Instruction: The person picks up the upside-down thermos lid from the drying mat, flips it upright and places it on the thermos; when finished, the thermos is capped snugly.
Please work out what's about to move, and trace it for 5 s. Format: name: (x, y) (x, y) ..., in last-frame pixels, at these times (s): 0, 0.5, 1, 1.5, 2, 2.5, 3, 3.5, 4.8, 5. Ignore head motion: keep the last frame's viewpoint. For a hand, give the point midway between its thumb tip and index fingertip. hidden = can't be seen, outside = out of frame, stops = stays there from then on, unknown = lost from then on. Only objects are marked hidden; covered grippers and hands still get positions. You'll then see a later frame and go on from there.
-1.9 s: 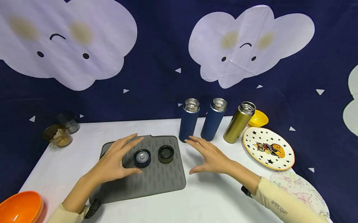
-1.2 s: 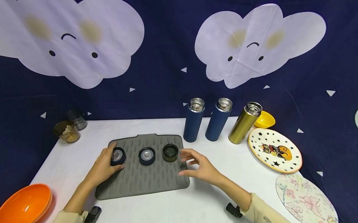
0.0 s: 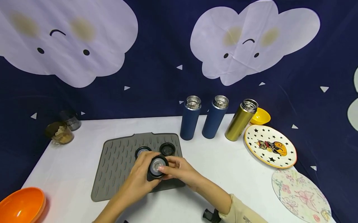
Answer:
blue lid with silver top: (158, 167) (164, 166) (171, 165) (169, 170) (165, 165) (165, 159) (182, 133) (208, 137) (205, 140) (205, 140)
blue thermos: (190, 120) (190, 120) (190, 120) (190, 120) (190, 120) (191, 120) (202, 148) (201, 159) stops
left hand: (160, 167) (167, 166) (167, 166) (176, 169) (171, 166) (171, 160) (187, 134) (214, 138) unknown
right hand: (158, 166) (164, 166) (174, 164) (171, 174) (187, 136) (190, 115) (200, 140) (199, 150) stops

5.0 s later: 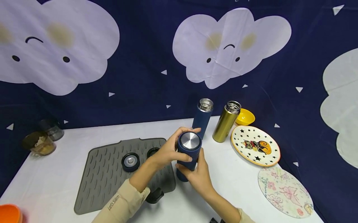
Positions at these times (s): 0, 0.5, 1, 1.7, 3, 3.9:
blue lid with silver top: (190, 142) (191, 141) (188, 141) (190, 140) (187, 113) (180, 104)
blue thermos: (186, 164) (186, 163) (185, 162) (185, 163) (182, 130) (177, 123)
left hand: (195, 144) (198, 142) (199, 144) (197, 142) (146, 148) (133, 159)
right hand: (184, 155) (185, 154) (184, 154) (183, 154) (179, 127) (177, 120)

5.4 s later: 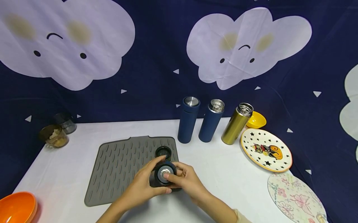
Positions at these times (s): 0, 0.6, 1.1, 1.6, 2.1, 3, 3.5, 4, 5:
blue lid with black display top: (165, 173) (169, 178) (169, 180) (166, 175) (164, 174) (175, 148) (192, 132) (203, 135) (203, 135)
blue thermos: (211, 121) (211, 121) (211, 121) (211, 121) (211, 122) (205, 139) (198, 155) (197, 156) (196, 158)
left hand: (169, 171) (168, 173) (177, 180) (173, 177) (172, 176) (181, 148) (198, 132) (207, 137) (207, 135)
right hand: (164, 172) (171, 177) (168, 186) (183, 156) (211, 124) (202, 137) (194, 151) stops

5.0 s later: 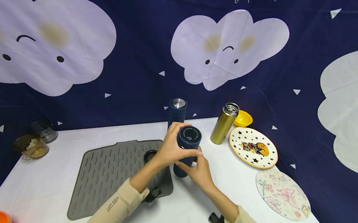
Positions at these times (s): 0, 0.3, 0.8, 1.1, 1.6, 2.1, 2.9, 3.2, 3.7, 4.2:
left hand: (195, 136) (192, 133) (192, 129) (190, 131) (190, 129) (194, 137) (191, 135) (192, 133) (196, 140) (187, 138)

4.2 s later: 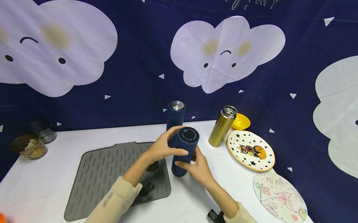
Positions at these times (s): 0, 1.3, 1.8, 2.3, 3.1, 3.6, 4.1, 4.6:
blue lid with black display top: (189, 137) (198, 107) stops
gold thermos lid: (152, 166) (149, 160) (156, 163) (161, 171) (164, 173) (162, 177) (153, 172) (149, 170)
blue thermos: (183, 157) (192, 125) (194, 122) stops
left hand: (185, 140) (153, 159) (160, 164) (165, 172) (165, 171) (172, 179) (162, 172) (157, 169)
right hand: (182, 151) (195, 129) (168, 162) (163, 173) (170, 172) (168, 179) (196, 146) (226, 122)

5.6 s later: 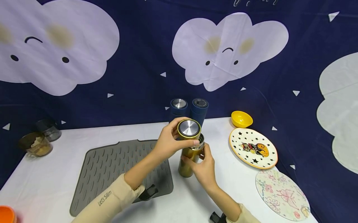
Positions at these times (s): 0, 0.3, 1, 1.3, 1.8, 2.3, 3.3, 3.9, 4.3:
gold thermos lid: (189, 130) (196, 137) (196, 137) (195, 137) (195, 137) (195, 137) (195, 136) (196, 135) (193, 136)
left hand: (194, 131) (201, 136) (202, 137) (201, 139) (202, 140) (202, 136) (203, 137) (204, 134) (201, 135)

